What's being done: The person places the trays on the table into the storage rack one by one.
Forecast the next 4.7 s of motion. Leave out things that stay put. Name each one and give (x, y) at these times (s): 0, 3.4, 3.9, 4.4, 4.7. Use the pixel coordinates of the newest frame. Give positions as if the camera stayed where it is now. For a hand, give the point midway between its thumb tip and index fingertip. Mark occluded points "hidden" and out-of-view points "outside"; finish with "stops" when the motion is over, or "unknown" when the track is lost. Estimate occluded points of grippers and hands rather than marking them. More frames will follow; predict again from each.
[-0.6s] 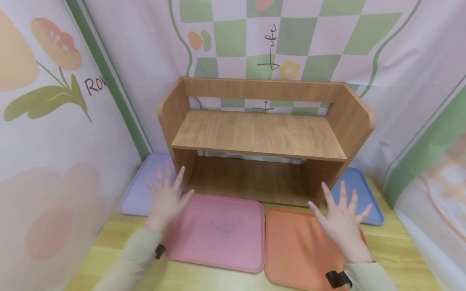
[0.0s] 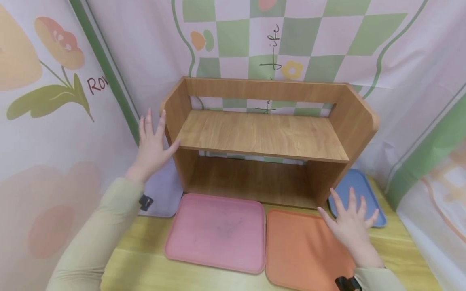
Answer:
orange tray: (311, 250) (330, 246) (324, 237) (284, 229) (271, 219)
left hand: (181, 125) (176, 108) stops
right hand: (335, 198) (398, 239) (394, 232) (354, 216) (343, 204)

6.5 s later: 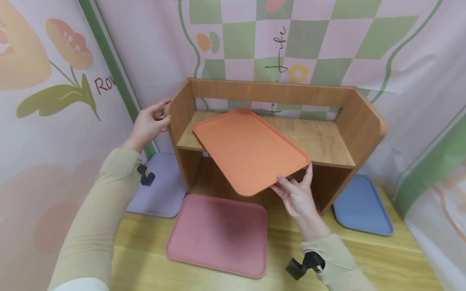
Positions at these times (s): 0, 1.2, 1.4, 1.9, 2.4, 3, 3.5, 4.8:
orange tray: (250, 149) (237, 149) (237, 150) (229, 144) (219, 139) stops
right hand: (306, 168) (298, 157) (295, 162) (279, 166) (263, 162) (256, 159) (263, 162) (364, 211)

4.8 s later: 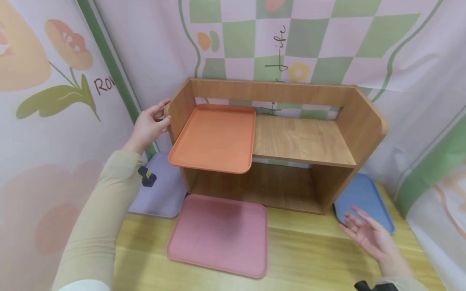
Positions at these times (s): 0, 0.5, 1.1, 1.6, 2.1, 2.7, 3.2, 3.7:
blue tray: (362, 201) (362, 201) (362, 201) (365, 203) (365, 207) (364, 212) stops

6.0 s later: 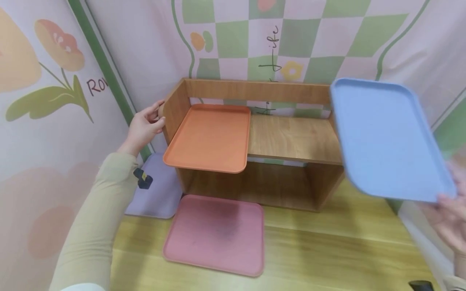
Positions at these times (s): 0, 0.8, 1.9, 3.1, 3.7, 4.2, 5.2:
blue tray: (390, 139) (303, 150) (303, 141) stops
right hand: (436, 178) (345, 175) (342, 158) (344, 178) (306, 209) (290, 220) (269, 221)

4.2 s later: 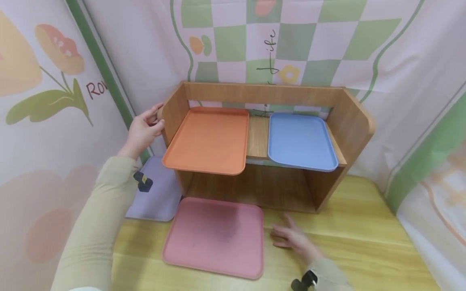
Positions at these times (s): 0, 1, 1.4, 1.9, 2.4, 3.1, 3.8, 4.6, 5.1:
pink tray: (215, 236) (216, 235) (215, 235) (216, 235) (217, 236) (224, 236) (253, 201) (251, 198) (244, 198)
right hand: (289, 221) (268, 223) (269, 222) (270, 220) (273, 219) (279, 219) (305, 208) (295, 218) (294, 216)

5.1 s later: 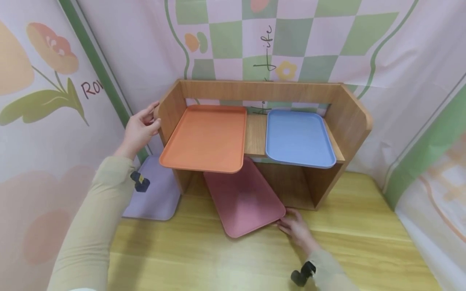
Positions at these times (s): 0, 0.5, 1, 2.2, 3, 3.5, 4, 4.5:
pink tray: (242, 196) (240, 197) (228, 196) (213, 193) stops
right hand: (292, 213) (288, 214) (270, 217) (248, 214) (291, 197) (362, 155) (373, 116) (365, 119)

